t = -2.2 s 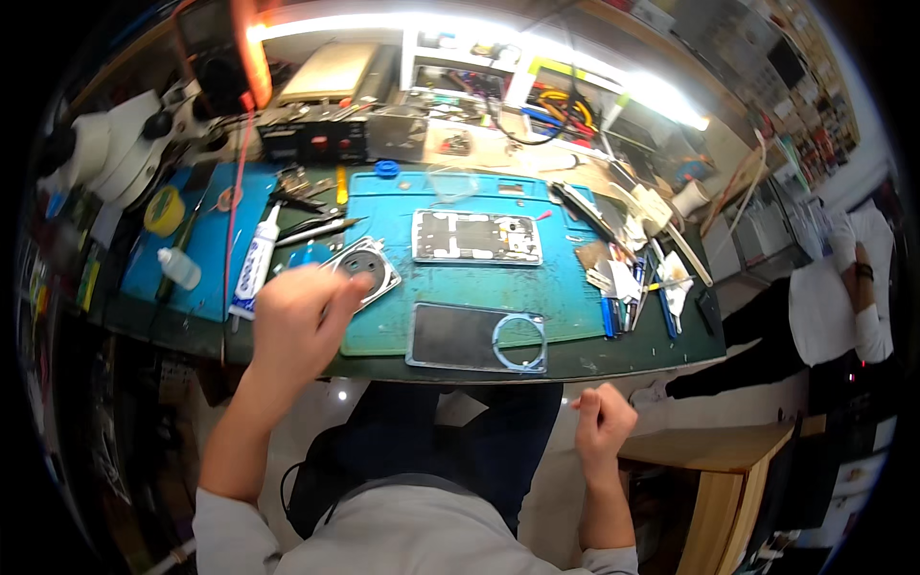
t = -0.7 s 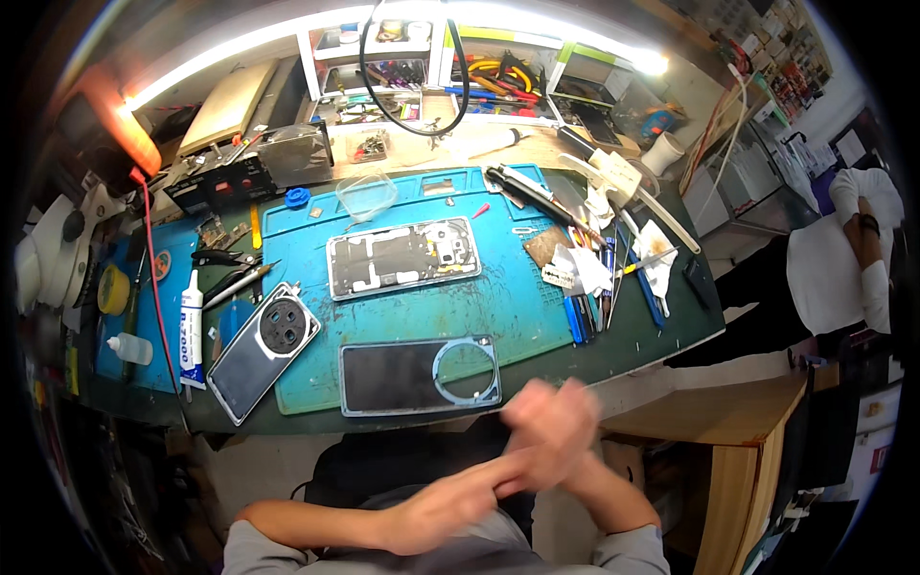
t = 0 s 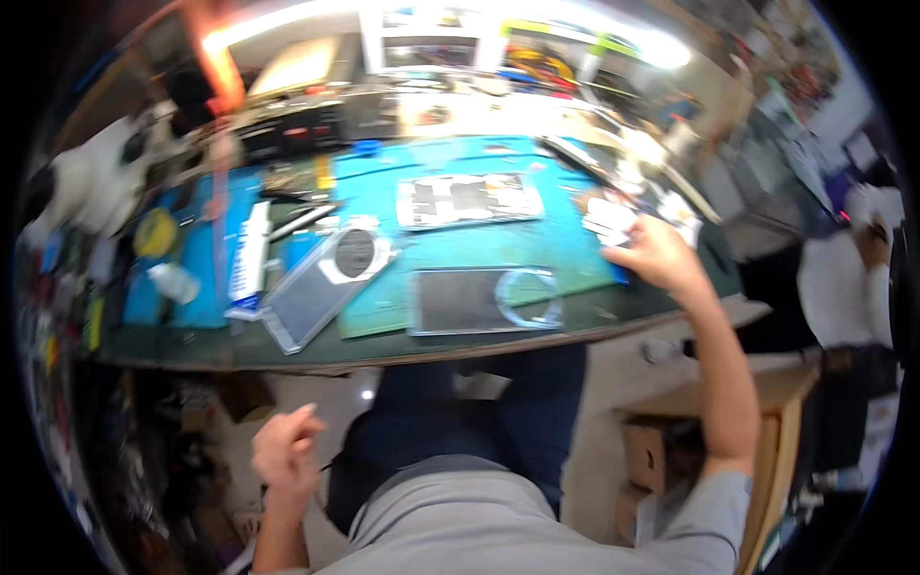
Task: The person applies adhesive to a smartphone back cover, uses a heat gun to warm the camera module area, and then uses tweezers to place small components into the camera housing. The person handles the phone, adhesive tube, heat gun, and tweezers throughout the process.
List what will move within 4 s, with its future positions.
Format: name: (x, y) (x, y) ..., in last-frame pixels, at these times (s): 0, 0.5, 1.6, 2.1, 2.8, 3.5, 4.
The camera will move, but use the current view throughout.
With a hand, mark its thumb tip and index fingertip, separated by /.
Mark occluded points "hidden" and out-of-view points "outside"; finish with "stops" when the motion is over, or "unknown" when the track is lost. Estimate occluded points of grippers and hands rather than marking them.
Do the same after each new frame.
small translucent squeeze bottle: (174, 283) (179, 271) (513, 336) (494, 327) (504, 343) stops
metal pry blade with blue and black handle: (618, 263) (675, 271) (618, 396) (594, 327) stops
left hand: (304, 437)/(305, 409) (192, 277)/(161, 257) (554, 373)/(539, 351) (513, 325)/(510, 298) (515, 339)/(511, 311) stops
right hand: (611, 253)/(625, 239) (677, 254)/(668, 248) (580, 399)/(580, 371) (579, 325)/(571, 291) stops

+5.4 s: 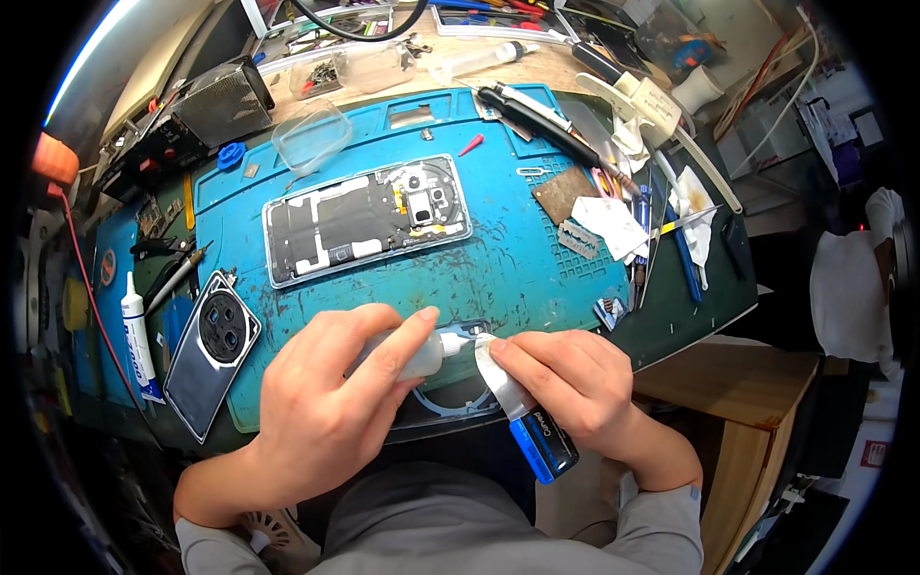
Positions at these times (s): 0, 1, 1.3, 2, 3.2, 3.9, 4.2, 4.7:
phone back cover with blue ring cutout: (420, 379) (420, 379) (420, 379) (420, 379) (394, 378) stops
small translucent squeeze bottle: (408, 352) (360, 341) (399, 402) (100, 375) stops
left hand: (402, 377)/(431, 315) (383, 387)/(346, 292) (407, 458)/(370, 372) (99, 407)/(69, 408) (449, 433)/(441, 361) stops

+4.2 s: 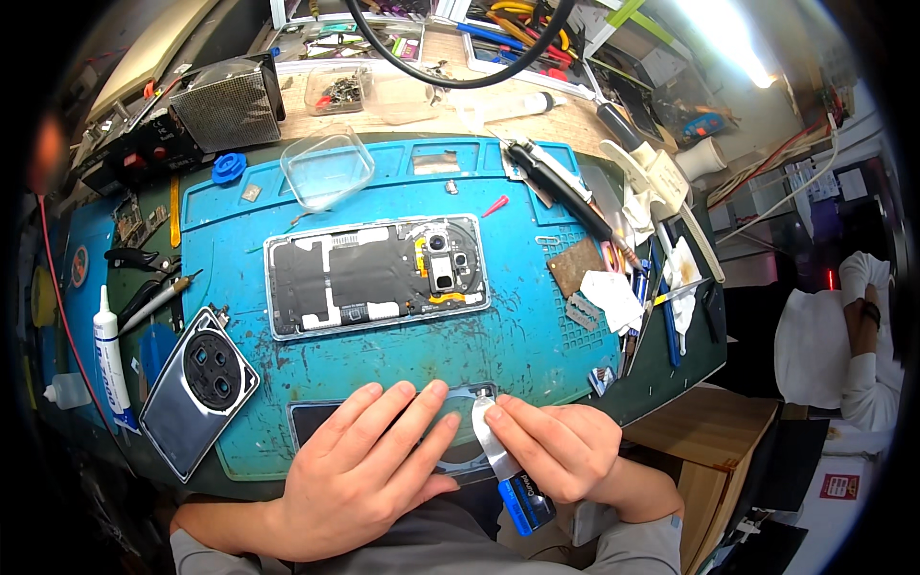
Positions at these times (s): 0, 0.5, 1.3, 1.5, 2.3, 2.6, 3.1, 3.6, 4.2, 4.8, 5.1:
phone back cover with blue ring cutout: (398, 436) (396, 438) (396, 437) (397, 437) (399, 434) (403, 431) (403, 435) (410, 428) (410, 428) (401, 434) (450, 444)
metal pry blade with blue and black handle: (513, 471) (507, 469) (509, 474) (510, 472) (509, 467) (522, 463) (539, 443) (579, 395) (583, 396) (590, 378) (590, 378)
left hand: (447, 485)/(446, 422) (448, 484)/(444, 423) (448, 483)/(442, 422) (447, 484)/(444, 422) (440, 479)/(441, 419) (442, 476)/(446, 418) (464, 384)/(452, 383) (455, 373)/(453, 365) (445, 364)/(437, 355) (406, 477)/(394, 392) (425, 480)/(411, 381)
right hand: (521, 434)/(499, 406) (518, 433)/(494, 402) (518, 432)/(505, 407) (519, 431)/(506, 405) (519, 425)/(506, 397) (509, 421)/(507, 388) (508, 394)/(508, 378) (524, 367)/(526, 351) (546, 365)/(546, 338) (617, 383)/(624, 384) (641, 416)/(646, 416)

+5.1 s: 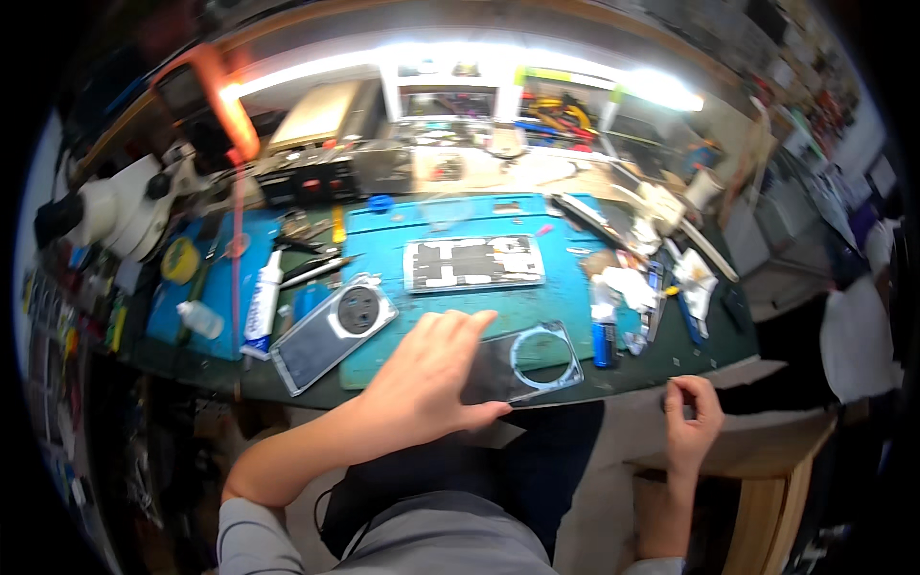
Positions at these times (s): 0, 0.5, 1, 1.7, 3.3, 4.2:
phone back cover with blue ring cutout: (515, 365) (679, 320) stops
phone back cover with black camera module: (333, 335) (333, 335) (333, 335) (333, 335) (406, 365) (411, 358)
tiny phone component: hidden hidden hidden hidden (526, 336) (508, 406)
left hand: (495, 405)/(492, 313) (669, 350)/(681, 281) (464, 435)/(479, 389) (275, 376)/(252, 333) (371, 410)/(379, 313) (498, 414)/(500, 411)
right hand: (673, 387)/(676, 385) (704, 396)/(701, 400) (554, 347)/(563, 343) (533, 333)/(533, 336) (533, 344)/(542, 336) (517, 409)/(520, 400)

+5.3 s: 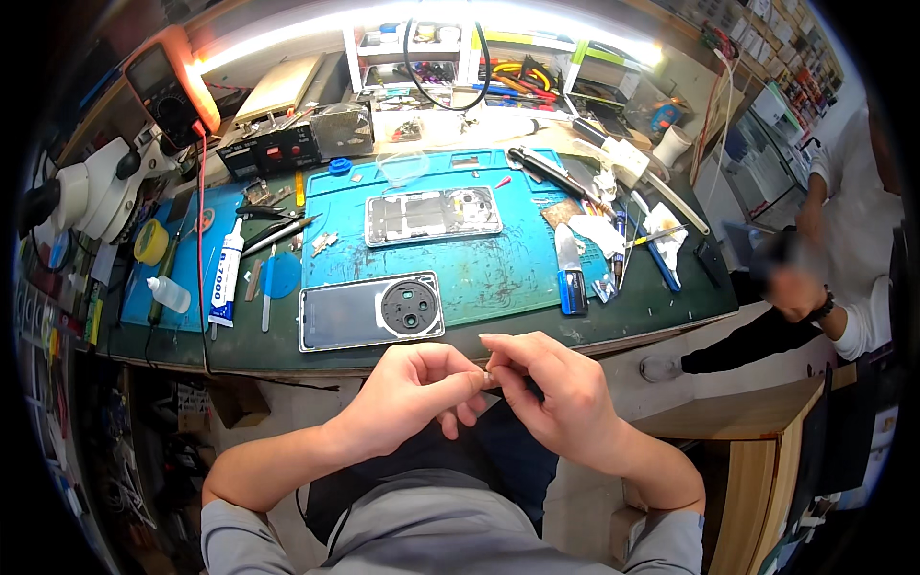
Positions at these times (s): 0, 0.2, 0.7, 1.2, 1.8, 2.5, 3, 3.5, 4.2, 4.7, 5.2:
tiny phone component: (487, 375) (489, 375) (494, 372) (492, 340) hidden hidden hidden hidden hidden hidden hidden
left hand: (478, 378)/(484, 387) (478, 375)/(484, 385) (482, 376)/(488, 383) (477, 385)/(490, 384) (431, 460)/(443, 452) (500, 363)/(495, 358) (396, 433)/(398, 399) (346, 429)/(346, 421) (340, 425)/(337, 421) (352, 426)/(351, 418) (356, 424)/(355, 408)
right hand: (500, 370)/(490, 335) (505, 370)/(494, 334) (514, 369)/(506, 344) (503, 331)/(509, 325) (496, 275)/(500, 268) (515, 345)/(507, 327) (485, 279)/(486, 272) (484, 278)/(490, 275) (488, 269)/(494, 261) (491, 279)/(492, 265) (681, 285)/(710, 279)

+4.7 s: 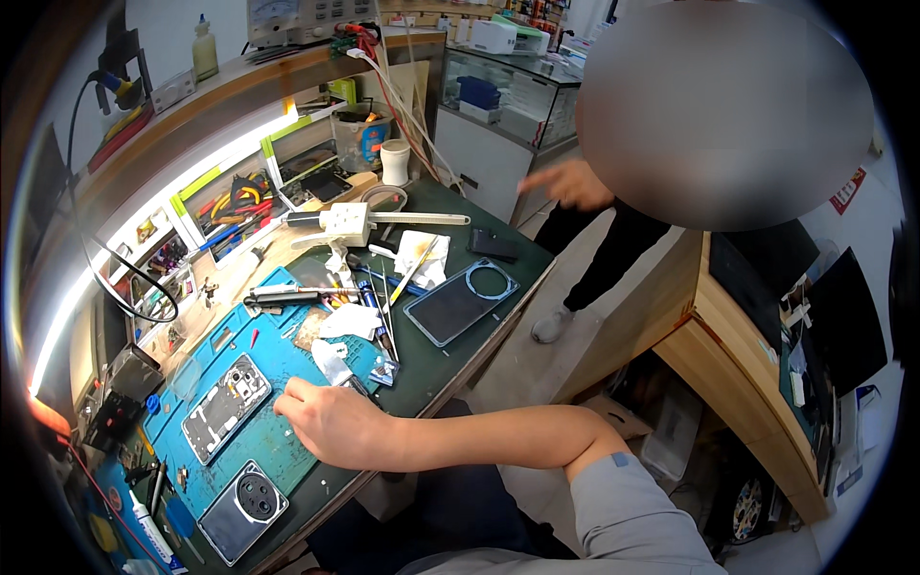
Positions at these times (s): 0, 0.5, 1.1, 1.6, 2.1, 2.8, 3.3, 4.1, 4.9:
phone back cover with blue ring cutout: (461, 302) (461, 302) (466, 349) (485, 423) (491, 436) (496, 437) (504, 431) (513, 439) (487, 248)
left hand: outside/(327, 572) outside/(319, 566) (413, 384)/(393, 345) (466, 369)/(474, 357) (474, 378)/(484, 372) (477, 382)/(486, 378) (487, 374)/(496, 369) (497, 388)/(501, 381) (380, 571)/(376, 556)
right hand: (301, 426)/(292, 415) (469, 296)/(496, 265) (493, 298)/(479, 300) (485, 358)/(482, 368) (493, 369)/(490, 378) (494, 373)/(493, 383) (502, 359)/(500, 374) (517, 380)/(514, 390) (536, 239)/(520, 239)

